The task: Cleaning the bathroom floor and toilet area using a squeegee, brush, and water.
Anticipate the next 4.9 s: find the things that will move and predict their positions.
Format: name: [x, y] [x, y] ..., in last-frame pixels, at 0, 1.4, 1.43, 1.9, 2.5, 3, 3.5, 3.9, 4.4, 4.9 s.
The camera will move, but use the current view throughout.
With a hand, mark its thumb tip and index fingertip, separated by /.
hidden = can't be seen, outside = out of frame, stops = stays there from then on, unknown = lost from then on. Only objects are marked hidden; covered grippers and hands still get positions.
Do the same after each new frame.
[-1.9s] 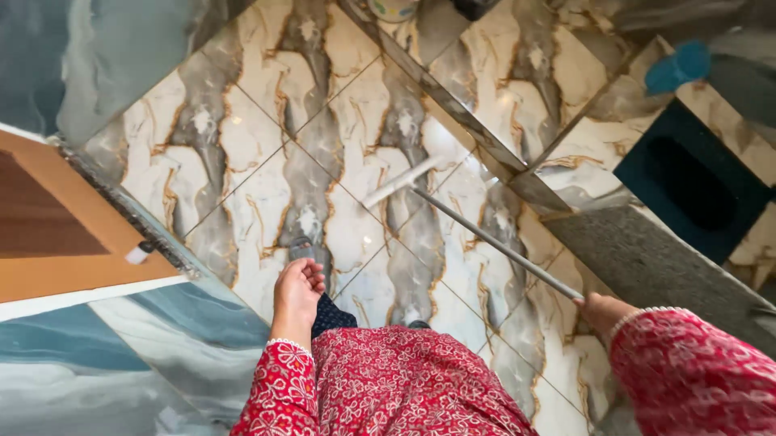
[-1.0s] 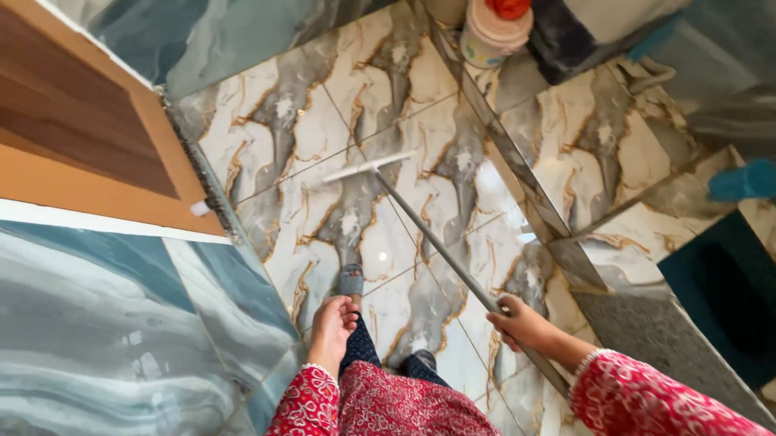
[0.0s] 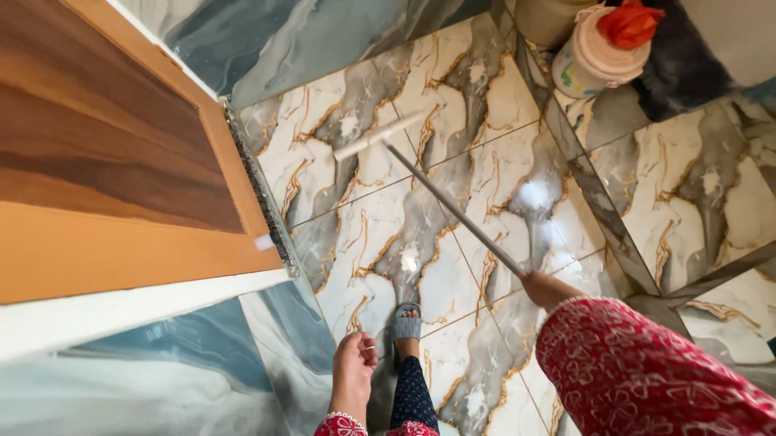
long-handled floor squeegee: [449, 203] [469, 350] [450, 335] [324, 203] [326, 218] [433, 378] outside outside outside outside
left hand: [355, 335]/[362, 336] [502, 420]/[513, 430] [495, 398]/[505, 407] [349, 244]/[354, 249] [358, 288]/[358, 303] outside outside outside outside outside
right hand: [527, 289]/[527, 282] outside [485, 429]/[491, 412] [439, 305]/[430, 298] [526, 239]/[523, 244] [560, 252]/[557, 255] [651, 377]/[651, 375] [672, 399]/[672, 393] [662, 347]/[652, 340] [676, 351]/[669, 343]

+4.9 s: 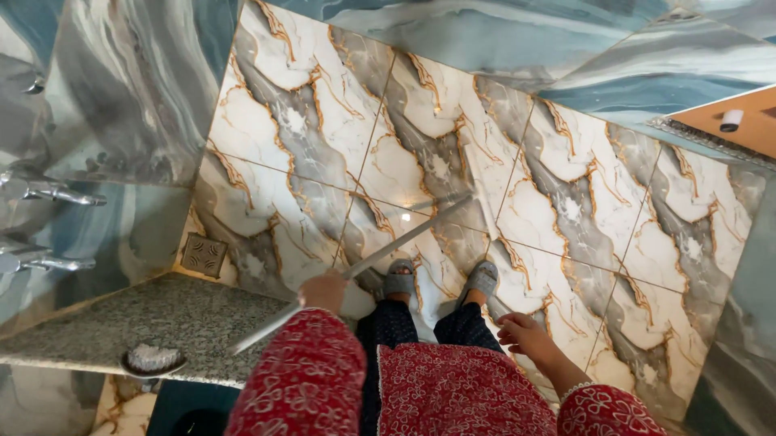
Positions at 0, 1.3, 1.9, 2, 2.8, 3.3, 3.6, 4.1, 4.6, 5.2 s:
long-handled floor squeegee: [373, 258] [344, 220] [485, 175] [515, 174] [626, 238] [512, 239] [417, 237] [377, 229] [431, 209] [338, 221]
left hand: [346, 278]/[330, 283] [396, 356]/[403, 368] [575, 261]/[571, 262] [562, 297]/[564, 292] [574, 394]/[585, 377] [552, 391]/[563, 373] [527, 393]/[537, 373] [474, 270]/[483, 258] [452, 319]/[458, 303] [453, 320]/[457, 305]
right hand: [506, 321]/[500, 323] [532, 249]/[519, 259] [540, 213]/[540, 210] [580, 195]/[583, 197] [743, 243]/[736, 243] [579, 228]/[588, 228] [486, 221]/[499, 216] [406, 223]/[416, 224] [520, 178]/[494, 175] [394, 191]/[380, 191]

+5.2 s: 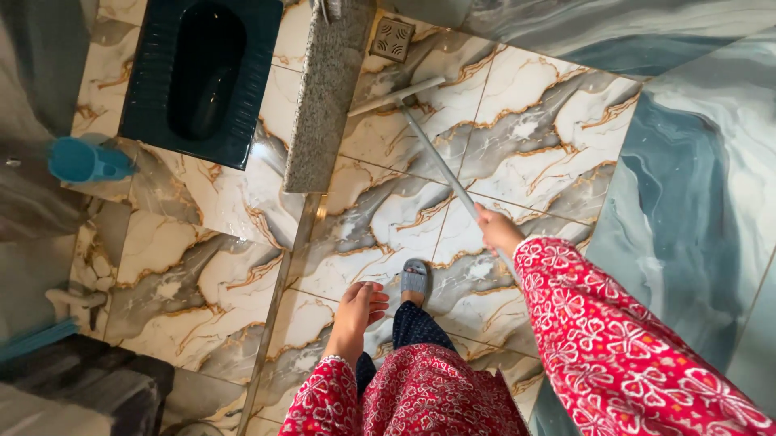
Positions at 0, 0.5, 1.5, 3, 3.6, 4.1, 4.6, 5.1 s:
long-handled floor squeegee: [445, 170] [529, 271] [464, 196] [504, 258] [450, 194] [495, 263] [490, 270] [490, 277]
left hand: [365, 283]/[378, 287] [367, 277]/[379, 281] [301, 333]/[314, 331] [318, 325]/[329, 324] [331, 312]/[341, 312] [322, 333]/[333, 334] [315, 345]/[324, 344] [308, 349]/[319, 347]
right hand: [477, 224]/[474, 211] [587, 376]/[583, 358] [521, 265]/[514, 246] [583, 350]/[577, 330] [480, 237]/[476, 226] [534, 322]/[529, 300] [516, 319]/[514, 299] [532, 345]/[528, 322]

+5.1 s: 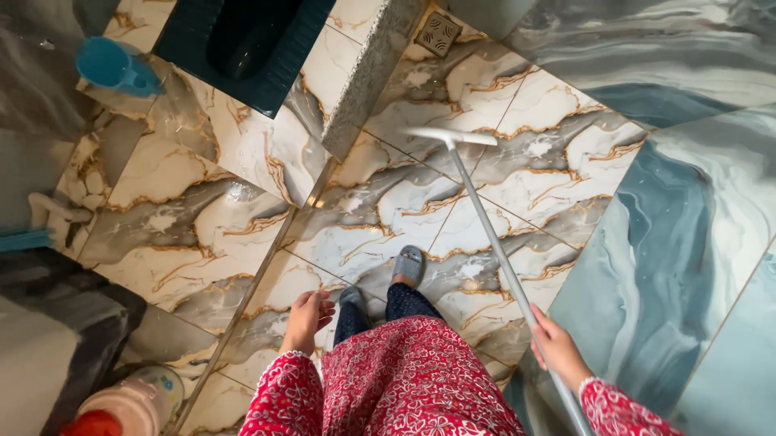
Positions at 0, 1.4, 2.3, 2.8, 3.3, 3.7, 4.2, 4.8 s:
long-handled floor squeegee: [503, 260] [436, 295] [439, 299] [472, 201] [558, 201] [578, 225] [559, 117] [596, 204]
left hand: [319, 294]/[328, 295] [377, 355]/[388, 363] [357, 322]/[366, 333] [371, 267]/[382, 276] [428, 200]/[435, 204] [434, 189]/[440, 193] [422, 194]/[427, 198] [538, 212]/[535, 225]
right hand: [533, 327]/[531, 307] [445, 321]/[446, 323] [445, 350]/[446, 337] [475, 244]/[474, 245] [603, 283]/[597, 266] [642, 315]/[634, 302] [596, 177]/[585, 176] [602, 272]/[592, 269]

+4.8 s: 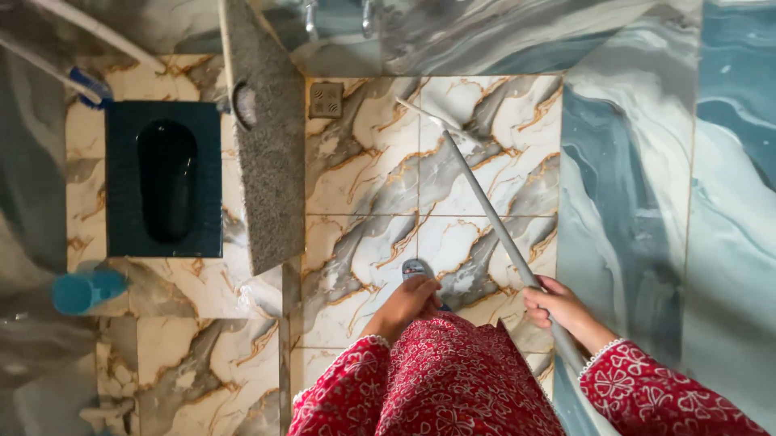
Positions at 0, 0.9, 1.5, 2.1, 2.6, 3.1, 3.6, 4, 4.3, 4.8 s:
long-handled floor squeegee: [497, 224] [462, 188] [461, 116] [472, 92] [390, 89] [281, 100] [268, 89] [417, 136] [484, 170] [401, 175]
left hand: [429, 280]/[437, 287] [449, 232]/[444, 222] [392, 134]/[396, 123] [411, 94]/[425, 83] [305, 90]/[328, 80] [167, 93]/[201, 86] [143, 75]/[169, 64] [325, 140]/[322, 132] [422, 182]/[419, 169] [322, 172]/[320, 161]
right hand: [527, 291]/[522, 286] [458, 260]/[448, 264] [433, 286]/[427, 282] [434, 325]/[430, 322] [408, 283]/[407, 284] [380, 257]/[379, 259] [392, 274]/[390, 274] [404, 306]/[401, 305] [397, 365]/[391, 361] [400, 386]/[392, 382]

